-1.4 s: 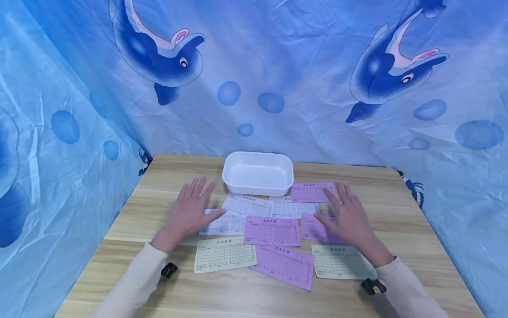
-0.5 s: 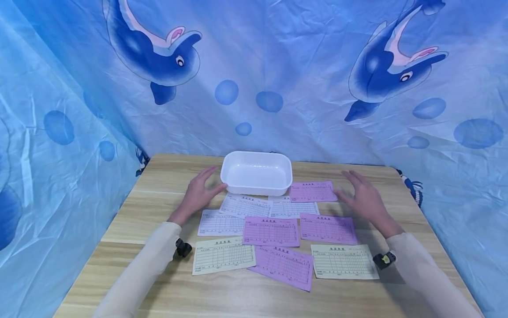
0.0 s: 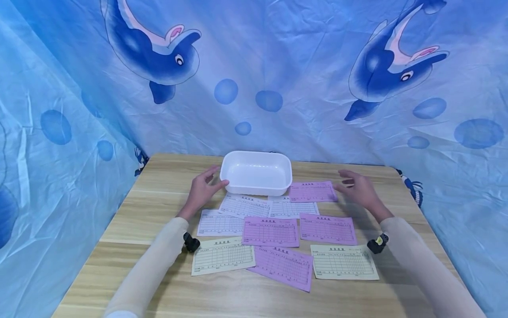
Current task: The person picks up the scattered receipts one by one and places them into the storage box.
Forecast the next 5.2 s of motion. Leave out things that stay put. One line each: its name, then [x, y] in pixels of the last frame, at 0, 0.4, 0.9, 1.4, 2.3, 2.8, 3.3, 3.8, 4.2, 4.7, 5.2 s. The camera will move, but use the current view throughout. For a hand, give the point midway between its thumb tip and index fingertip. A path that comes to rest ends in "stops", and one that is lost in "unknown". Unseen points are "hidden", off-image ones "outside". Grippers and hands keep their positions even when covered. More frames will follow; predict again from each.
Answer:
pink paper receipt: [313, 192] [313, 192] [313, 192] [312, 191] [316, 188] [318, 184] [322, 177] [323, 168] [317, 161] [300, 156] [281, 155]
right hand: [335, 179] [329, 182] [327, 183] [326, 186] [331, 185] [334, 182] [339, 178] [341, 169] [335, 162] [317, 159] [296, 156]

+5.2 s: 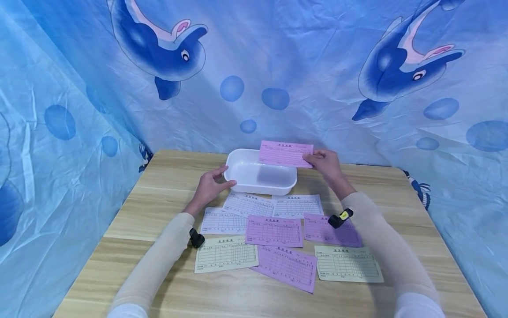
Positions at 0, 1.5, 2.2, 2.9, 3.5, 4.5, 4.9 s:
pink paper receipt: [287, 155] [256, 167] [255, 175] stops
right hand: [302, 155] [266, 165] [268, 162] [295, 163] [330, 181] [353, 221] [352, 224]

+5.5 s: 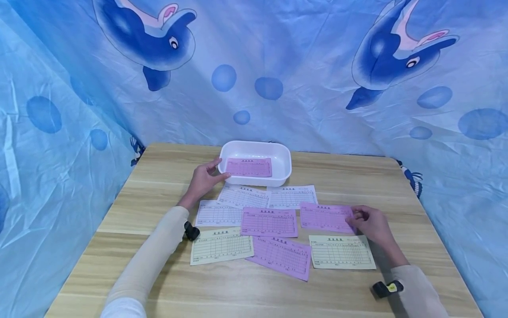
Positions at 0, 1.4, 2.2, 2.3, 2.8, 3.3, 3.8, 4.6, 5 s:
pink paper receipt: [328, 218] [329, 195] [308, 168] [303, 165] [280, 155] [262, 145] [250, 152] [248, 161] [248, 167]
right hand: [347, 217] [351, 198] [329, 167] [324, 163] [298, 151] [279, 143] [264, 150] [259, 155] [263, 153]

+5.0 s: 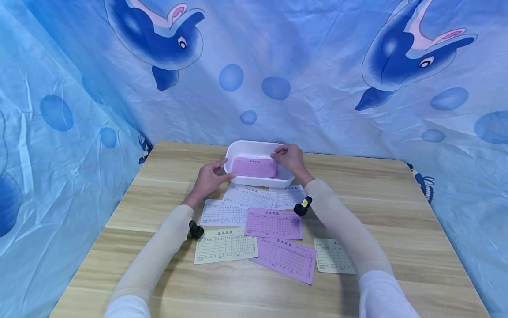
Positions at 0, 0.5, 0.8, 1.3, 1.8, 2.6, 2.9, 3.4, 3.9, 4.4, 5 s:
white paper receipt: [289, 197] [289, 197] [289, 197] [289, 197] [289, 197] [296, 195] [295, 196] [299, 196] [308, 195] [318, 196] [325, 190]
right hand: [269, 154] [281, 142] [295, 142] [313, 161] [314, 178] [309, 186] [310, 187] [314, 189] [325, 189] [336, 189] [345, 184]

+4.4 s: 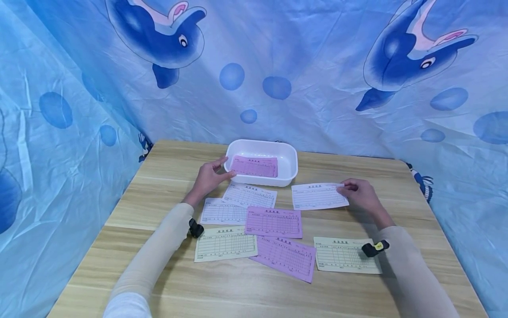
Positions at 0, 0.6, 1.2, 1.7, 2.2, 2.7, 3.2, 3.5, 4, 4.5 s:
white paper receipt: [319, 196] [326, 190] [315, 172] [297, 157] [278, 147] [264, 146] [256, 154] [254, 159] [252, 164] [255, 166]
right hand: [336, 189] [346, 184] [337, 166] [317, 152] [298, 142] [282, 139] [272, 146] [268, 151] [264, 157] [270, 152]

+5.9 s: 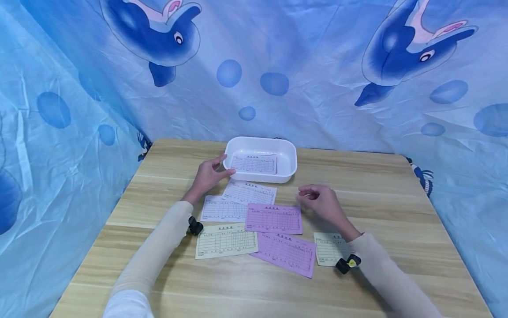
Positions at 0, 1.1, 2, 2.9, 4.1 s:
pink paper receipt: [274, 218] [273, 220] [273, 218] [276, 209] [273, 168]
right hand: [294, 196] [292, 212] [291, 215] [294, 202] [293, 161]

